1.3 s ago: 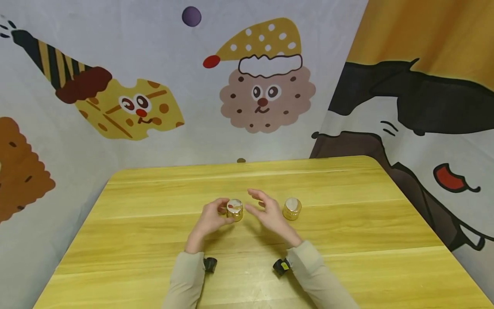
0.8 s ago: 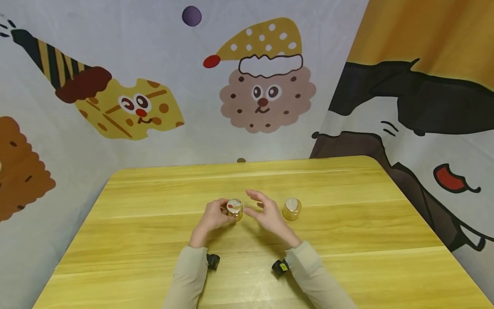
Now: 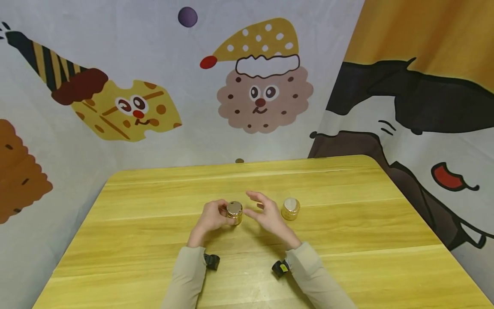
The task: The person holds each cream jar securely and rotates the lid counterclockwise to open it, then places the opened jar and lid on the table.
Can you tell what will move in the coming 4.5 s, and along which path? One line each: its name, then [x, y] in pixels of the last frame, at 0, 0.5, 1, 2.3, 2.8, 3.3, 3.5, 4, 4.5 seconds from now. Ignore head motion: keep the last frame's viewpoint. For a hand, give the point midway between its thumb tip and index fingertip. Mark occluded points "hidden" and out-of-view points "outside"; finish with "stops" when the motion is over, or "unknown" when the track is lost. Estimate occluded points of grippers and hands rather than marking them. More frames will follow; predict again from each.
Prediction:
gold cream jar: [235, 215] [236, 213] [244, 208] [261, 208] stops
gold lid with white lining: [234, 208] [236, 205] [245, 201] [263, 200] stops
left hand: [235, 217] [237, 215] [245, 212] [262, 209] stops
right hand: [246, 203] [248, 202] [254, 200] [263, 201] stops

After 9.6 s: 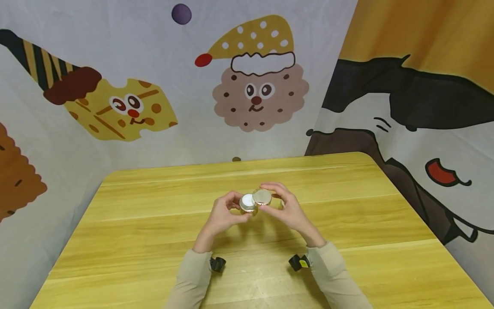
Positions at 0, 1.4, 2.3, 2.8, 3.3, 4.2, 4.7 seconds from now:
gold cream jar: [248, 204] [233, 206] stops
gold lid with white lining: [262, 197] [285, 200] [304, 202] [310, 202] [318, 203] [320, 206] [319, 210]
left hand: [250, 210] [233, 212] stops
right hand: [262, 198] [285, 202] [303, 204] [309, 203] [317, 206] [318, 208] [317, 213]

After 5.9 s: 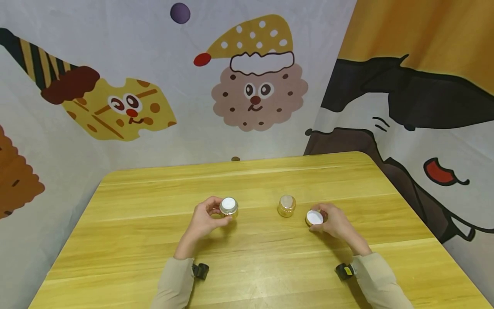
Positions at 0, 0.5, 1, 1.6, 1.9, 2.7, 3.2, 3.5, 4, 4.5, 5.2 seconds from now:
gold cream jar: [229, 207] [229, 207] [228, 207] [228, 213] [226, 214] [224, 217] stops
left hand: [229, 214] [229, 213] [229, 213] [228, 217] [227, 218] [224, 222] [223, 223] [224, 224] [229, 207] [252, 205] [267, 201]

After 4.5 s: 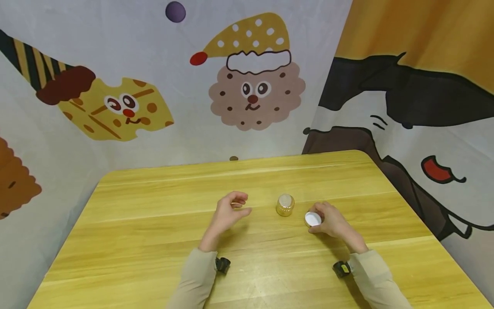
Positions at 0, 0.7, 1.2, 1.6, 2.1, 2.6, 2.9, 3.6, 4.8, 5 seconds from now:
gold cream jar with lid: [285, 204] [285, 204] [285, 204] [285, 204] [285, 204] [284, 204] [281, 203] [271, 199] [249, 197] [248, 198]
left hand: [250, 204] [265, 200] [275, 201] [282, 203] [288, 207] [287, 208] [284, 206] [273, 202] [252, 201] [250, 201]

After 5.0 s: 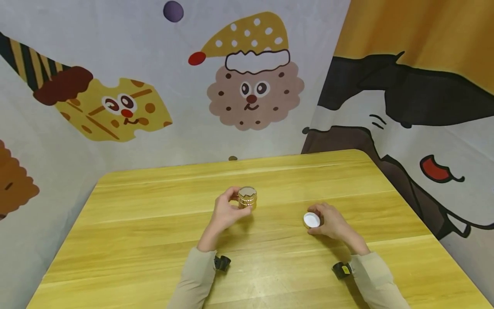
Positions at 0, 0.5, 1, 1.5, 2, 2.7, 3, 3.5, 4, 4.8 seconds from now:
right hand: [310, 223] [304, 211] [295, 206] [281, 200] [265, 196] [254, 199] stops

